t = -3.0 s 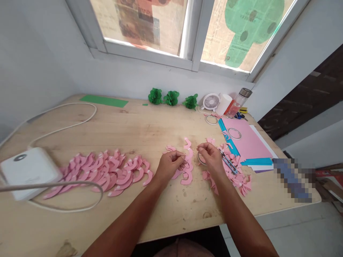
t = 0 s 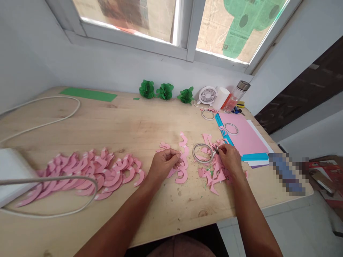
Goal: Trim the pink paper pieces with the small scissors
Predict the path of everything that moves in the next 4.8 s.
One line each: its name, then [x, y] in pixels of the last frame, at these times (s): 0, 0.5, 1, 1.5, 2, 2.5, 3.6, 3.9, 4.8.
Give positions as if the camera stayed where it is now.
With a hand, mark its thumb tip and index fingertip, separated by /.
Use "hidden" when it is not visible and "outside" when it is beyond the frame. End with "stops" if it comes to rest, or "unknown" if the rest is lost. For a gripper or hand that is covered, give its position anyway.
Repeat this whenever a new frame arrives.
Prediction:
small scissors: [219, 153] [219, 153] [219, 153] [220, 153] [222, 155] [223, 159] stops
right hand: [221, 150]/[219, 151] [221, 150]/[219, 150] [221, 150]/[219, 151] [221, 149]/[220, 152] [223, 146]/[222, 147] [188, 159]/[189, 162] [184, 157]/[185, 159] stops

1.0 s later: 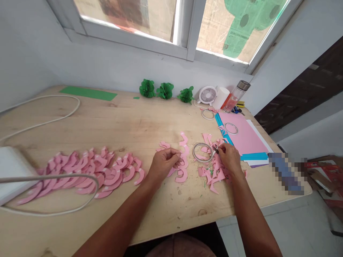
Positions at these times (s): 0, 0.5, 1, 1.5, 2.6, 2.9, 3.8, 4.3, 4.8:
small scissors: [219, 153] [220, 153] [221, 155] [223, 158] stops
right hand: [220, 149]/[219, 151] [221, 148]/[220, 151] [223, 145]/[222, 146] [188, 158]/[189, 161] [184, 156]/[185, 159] stops

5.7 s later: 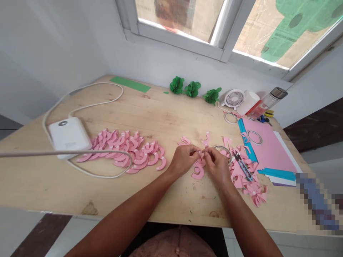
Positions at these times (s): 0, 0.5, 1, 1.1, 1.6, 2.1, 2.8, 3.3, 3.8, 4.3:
curved pink paper cutout: [205, 146] [207, 144] [207, 144] [207, 144] [207, 143] [204, 145] [198, 148] [197, 152] [195, 153] [196, 155]
left hand: [199, 154]/[203, 154] [202, 155]/[204, 152] [203, 153]/[202, 156] [204, 153]/[202, 156] [205, 153]/[202, 156] [204, 149]/[200, 142] [202, 149]/[201, 141] [200, 144]/[199, 144] [200, 145]/[198, 146] [204, 148]/[202, 150]
right hand: [205, 155]/[202, 154] [208, 150]/[209, 157] [208, 151]/[209, 158] [208, 150]/[209, 157] [210, 150]/[208, 156] [205, 153]/[204, 159] [206, 153]/[203, 162] [206, 153]/[207, 163] [220, 147]/[216, 150] [242, 155]/[239, 153]

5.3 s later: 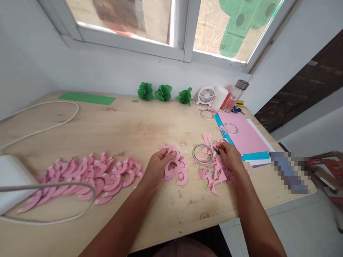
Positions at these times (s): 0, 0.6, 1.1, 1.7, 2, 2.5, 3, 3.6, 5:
right hand: [222, 150]/[218, 149] [221, 149]/[218, 149] [219, 146]/[219, 149] [220, 147]/[219, 148] [220, 147]/[219, 148] [221, 146]/[220, 148] [224, 141]/[224, 143] [178, 148]/[178, 149] [180, 151]/[181, 153]

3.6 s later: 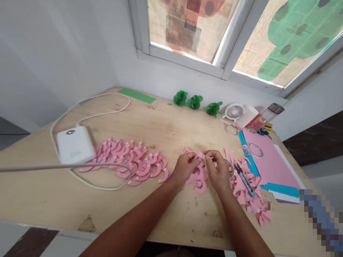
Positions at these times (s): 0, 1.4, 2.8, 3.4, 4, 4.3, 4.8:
curved pink paper cutout: [199, 163] [202, 171] stops

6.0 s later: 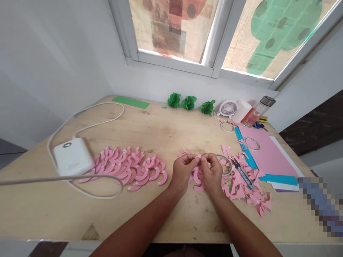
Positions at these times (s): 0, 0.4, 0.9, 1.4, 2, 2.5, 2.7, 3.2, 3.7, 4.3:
curved pink paper cutout: [198, 166] [198, 167] [198, 166] [198, 166] [198, 166] [199, 167] [200, 166] [201, 165] [202, 166] [205, 165]
left hand: [200, 158]/[200, 158] [199, 158]/[199, 159] [199, 158]/[198, 159] [199, 158]/[199, 159] [199, 158]/[199, 159] [200, 159]/[199, 161] [199, 157]/[200, 155] [202, 160]/[201, 158] [203, 161]/[201, 158] [206, 163]/[203, 155]
right hand: [203, 157]/[202, 160] [202, 158]/[201, 160] [203, 158]/[201, 160] [204, 159]/[202, 161] [203, 159]/[201, 160] [203, 158]/[201, 160] [203, 157]/[202, 160] [203, 156]/[205, 159] [205, 155]/[206, 159] [208, 154]/[209, 157]

